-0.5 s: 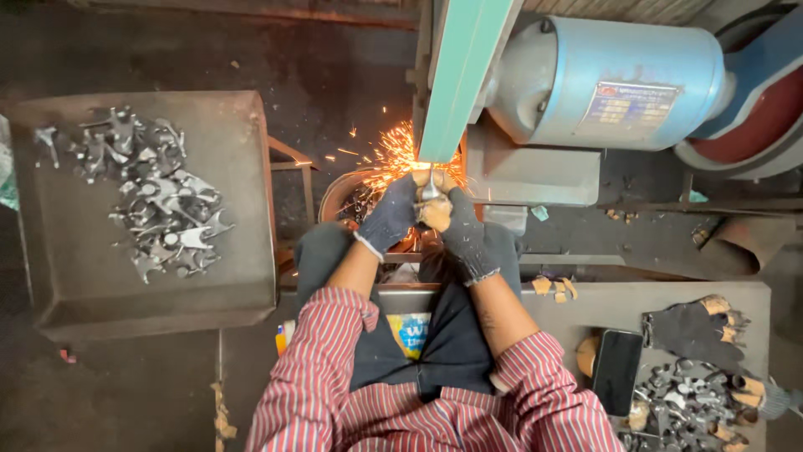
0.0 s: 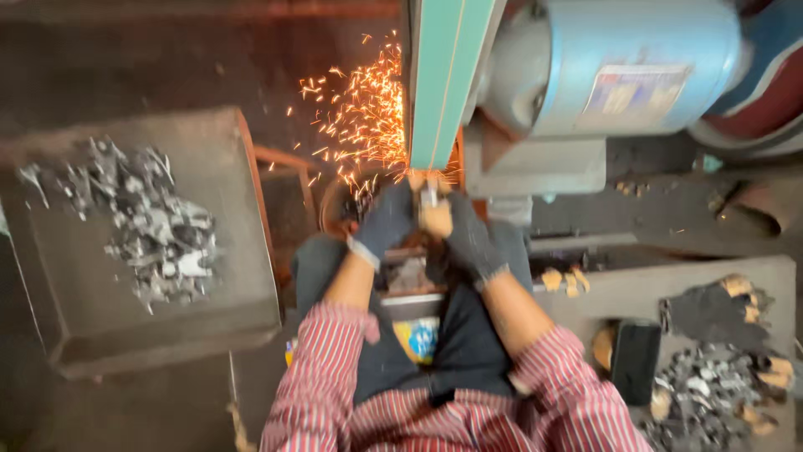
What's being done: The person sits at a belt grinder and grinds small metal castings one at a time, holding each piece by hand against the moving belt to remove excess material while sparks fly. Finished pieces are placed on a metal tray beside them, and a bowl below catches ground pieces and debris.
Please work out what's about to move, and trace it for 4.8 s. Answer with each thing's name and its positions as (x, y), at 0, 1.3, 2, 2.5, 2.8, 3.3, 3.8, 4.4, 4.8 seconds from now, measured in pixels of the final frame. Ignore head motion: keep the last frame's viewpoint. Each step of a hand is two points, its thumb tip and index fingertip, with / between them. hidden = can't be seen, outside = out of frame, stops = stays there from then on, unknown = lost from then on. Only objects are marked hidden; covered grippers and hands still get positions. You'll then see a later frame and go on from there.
small forked metal casting: (429, 195) (431, 185) (412, 174) (466, 176) (473, 156) hidden hidden hidden hidden
small forked metal casting: hidden hidden hidden hidden hidden (168, 220) (425, 256) (411, 179) (427, 171)
left hand: (432, 202)/(436, 176) (431, 206)/(437, 188) (410, 182)/(412, 172) (465, 202)/(449, 182) (472, 182)/(465, 179) (199, 226)/(197, 225) (420, 250)/(414, 240) (406, 189)/(414, 193) (421, 177)/(424, 172)
right hand: (416, 203)/(427, 198) (427, 186)/(420, 190) (422, 184)/(419, 183) (477, 168)/(467, 165) (493, 146)/(475, 140) (372, 266)/(375, 242) (425, 217)/(413, 235) (423, 184)/(417, 184) (438, 176)/(431, 172)

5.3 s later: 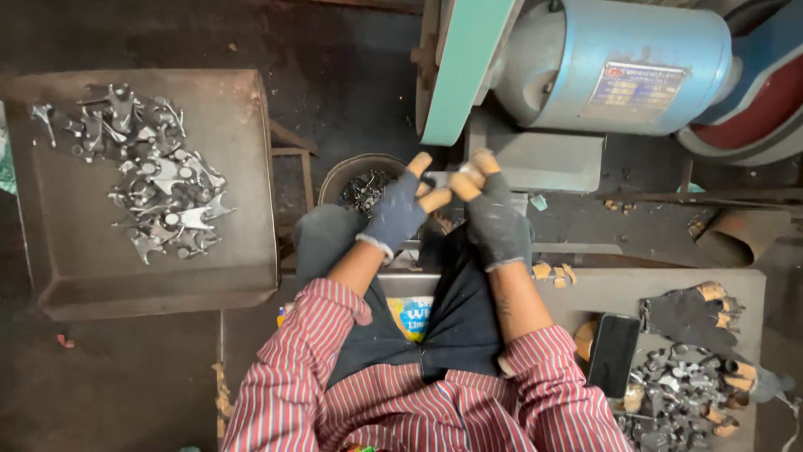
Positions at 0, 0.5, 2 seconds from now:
small forked metal casting: (452, 176) (426, 151) (439, 154)
left hand: (443, 196)/(439, 175) (420, 167)/(419, 154) (438, 157)/(438, 156)
right hand: (454, 183)/(462, 161) (425, 154)/(419, 158) (451, 156)/(445, 155)

